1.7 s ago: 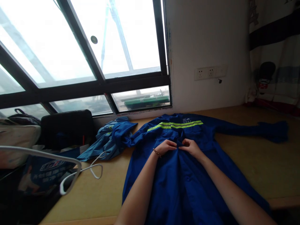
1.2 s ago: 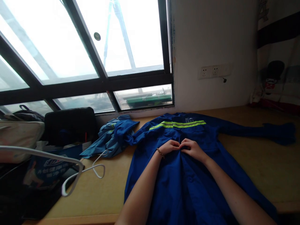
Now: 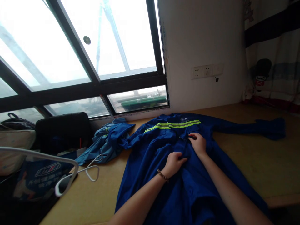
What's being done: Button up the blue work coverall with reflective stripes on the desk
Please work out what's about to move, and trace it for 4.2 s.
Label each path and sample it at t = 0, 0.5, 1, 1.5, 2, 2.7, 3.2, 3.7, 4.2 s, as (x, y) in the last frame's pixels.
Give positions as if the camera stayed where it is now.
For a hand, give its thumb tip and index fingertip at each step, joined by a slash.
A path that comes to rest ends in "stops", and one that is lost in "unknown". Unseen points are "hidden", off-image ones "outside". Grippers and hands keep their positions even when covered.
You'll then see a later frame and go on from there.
left hand: (188, 160)/(181, 163) (178, 143)/(176, 145) (174, 146)/(174, 143) (174, 145)/(174, 143) (171, 154)/(174, 144) (169, 145)/(170, 144) (169, 145)/(171, 144) (176, 148)/(175, 148) (173, 146)/(171, 148)
right hand: (190, 137)/(189, 135) (177, 147)/(175, 147) (175, 149)/(172, 150) (175, 149)/(172, 145) (176, 151)/(171, 151) (180, 145)/(178, 146) (194, 138)/(193, 137) (193, 136)/(192, 133) (174, 150)/(173, 151)

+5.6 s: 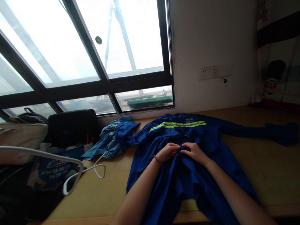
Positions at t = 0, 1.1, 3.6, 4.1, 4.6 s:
dark blue work jacket with reflective stripes: (183, 158) (183, 158) hidden (128, 135) (123, 132)
right hand: (181, 152)/(181, 149) (182, 149)/(185, 152) (177, 154)/(174, 150) (182, 152)/(179, 151) (184, 150)/(180, 150)

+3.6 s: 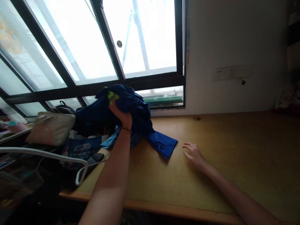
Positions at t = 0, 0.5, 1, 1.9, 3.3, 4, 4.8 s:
right hand: (186, 152)/(183, 149) (190, 151)/(187, 150) (192, 150)/(189, 149) (194, 146)/(197, 152) (192, 147)/(195, 155) stops

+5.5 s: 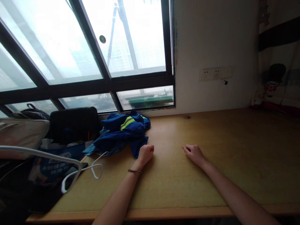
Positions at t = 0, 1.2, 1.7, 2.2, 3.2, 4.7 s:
dark blue work jacket with reflective stripes: (125, 130) hidden (178, 152) (200, 152) (195, 176) (186, 165)
right hand: (183, 147)/(187, 154) (188, 139)/(187, 139) (204, 133)/(193, 132) (239, 125)/(240, 129) (217, 132)/(216, 138) (205, 144)/(208, 135)

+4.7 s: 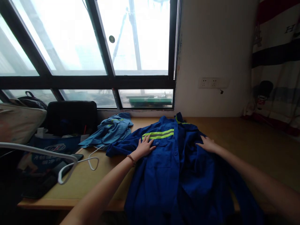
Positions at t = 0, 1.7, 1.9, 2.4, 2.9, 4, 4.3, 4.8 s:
left hand: (155, 147)/(154, 140) (171, 150)/(167, 142) (171, 150)/(168, 142) (171, 149)/(168, 142) (170, 141)/(170, 141) (169, 136)/(168, 135) (169, 137)/(168, 137) (170, 138)/(169, 137)

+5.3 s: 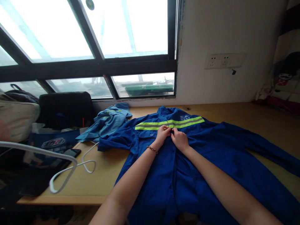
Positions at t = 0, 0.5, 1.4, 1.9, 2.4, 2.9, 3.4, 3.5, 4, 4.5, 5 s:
left hand: (172, 128)/(169, 129) (170, 128)/(166, 126) (172, 122)/(170, 117) (174, 131)/(176, 126) (174, 139)/(173, 138) (176, 136)/(174, 136) (177, 136)/(175, 137) (176, 136)/(175, 136) (175, 137)/(171, 133) (177, 136)/(175, 132) (177, 125)/(176, 122)
right hand: (172, 134)/(173, 130) (172, 133)/(171, 127) (178, 142)/(177, 138) (185, 135)/(179, 133) (185, 134)/(180, 133) (179, 135)/(176, 134) (178, 137)/(178, 136) (177, 138)/(178, 137) (177, 139)/(176, 133) (178, 138)/(176, 134) (183, 147)/(182, 144)

